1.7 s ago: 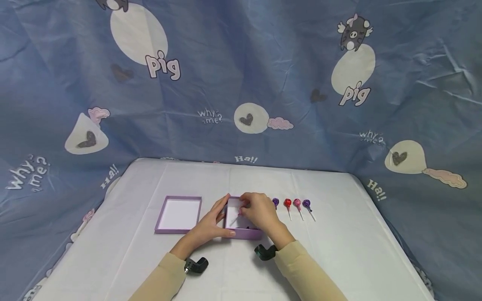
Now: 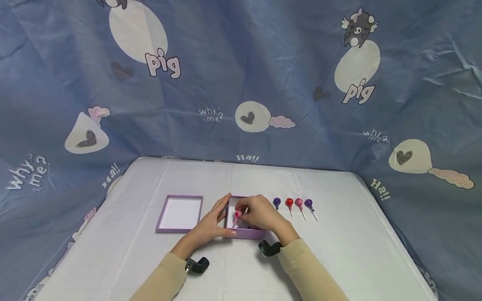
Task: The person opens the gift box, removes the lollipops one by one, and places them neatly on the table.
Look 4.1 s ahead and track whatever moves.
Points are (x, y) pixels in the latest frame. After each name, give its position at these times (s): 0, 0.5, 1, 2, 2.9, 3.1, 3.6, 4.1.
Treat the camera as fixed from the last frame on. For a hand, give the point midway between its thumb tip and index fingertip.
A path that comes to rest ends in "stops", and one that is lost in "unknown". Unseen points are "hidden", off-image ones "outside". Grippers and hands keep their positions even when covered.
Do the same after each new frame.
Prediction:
pink lollipop: (238, 214) (239, 213) (238, 210) (236, 213) (238, 204) (240, 202) (249, 197) (260, 199)
right hand: (234, 215) (235, 214) (234, 212) (230, 215) (230, 203) (233, 200) (241, 196) (252, 198)

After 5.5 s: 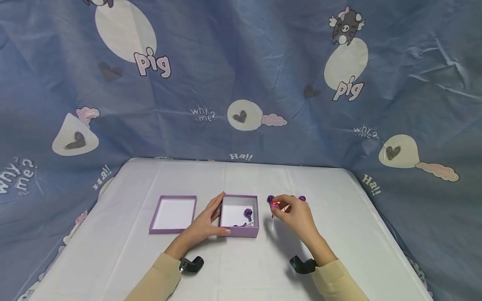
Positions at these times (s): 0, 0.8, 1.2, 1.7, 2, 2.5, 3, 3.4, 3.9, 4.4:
pink lollipop: (275, 207) (274, 222) (274, 224) (275, 225) stops
right hand: (267, 206) (268, 221) (268, 225) (268, 225) (270, 220) (266, 209) (253, 205) (243, 208) (241, 211) (238, 219)

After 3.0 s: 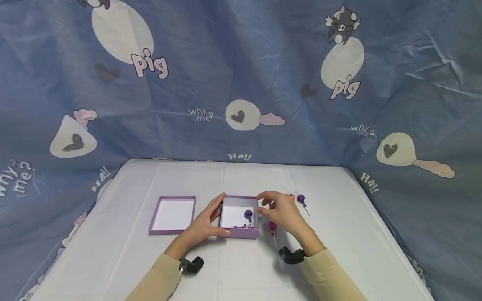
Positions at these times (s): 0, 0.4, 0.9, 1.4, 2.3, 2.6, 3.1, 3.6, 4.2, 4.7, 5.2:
purple lollipop: (249, 215) (249, 215) (248, 213) (244, 217) (242, 215) (243, 212) (241, 203) (242, 198) (247, 190) (261, 186) (269, 191)
right hand: (252, 205) (242, 208) (240, 211) (237, 218) (234, 217) (235, 213) (234, 203) (235, 197) (240, 190) (253, 185) (263, 190)

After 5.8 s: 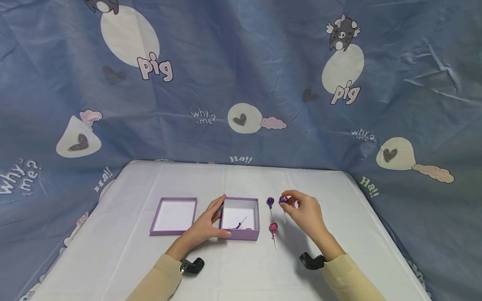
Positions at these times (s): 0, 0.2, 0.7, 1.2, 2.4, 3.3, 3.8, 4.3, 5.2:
purple lollipop: (283, 201) (285, 204) (286, 218) (286, 225) stops
right hand: (276, 200) (278, 204) (279, 217) (278, 225) (280, 215) (249, 206) (236, 217) (234, 224) (235, 228)

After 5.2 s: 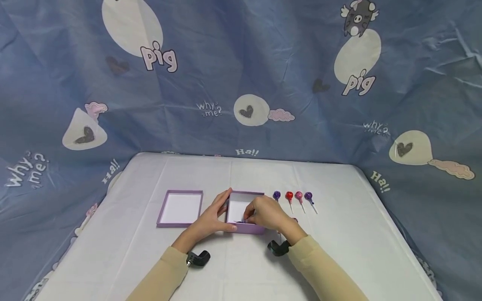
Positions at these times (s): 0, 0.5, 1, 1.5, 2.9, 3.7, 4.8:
purple lollipop: (240, 222) (240, 221) (241, 222) (241, 207) (275, 195) (292, 201) (305, 219)
right hand: (241, 222) (241, 220) (246, 222) (243, 206) (277, 198) (293, 207) (304, 228)

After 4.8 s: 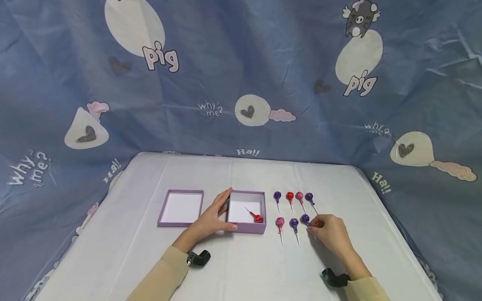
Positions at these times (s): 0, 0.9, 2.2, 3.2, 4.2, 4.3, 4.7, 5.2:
right hand: (305, 228) (304, 234) (300, 203) (259, 204) (247, 214) (247, 215) (250, 216) (245, 216)

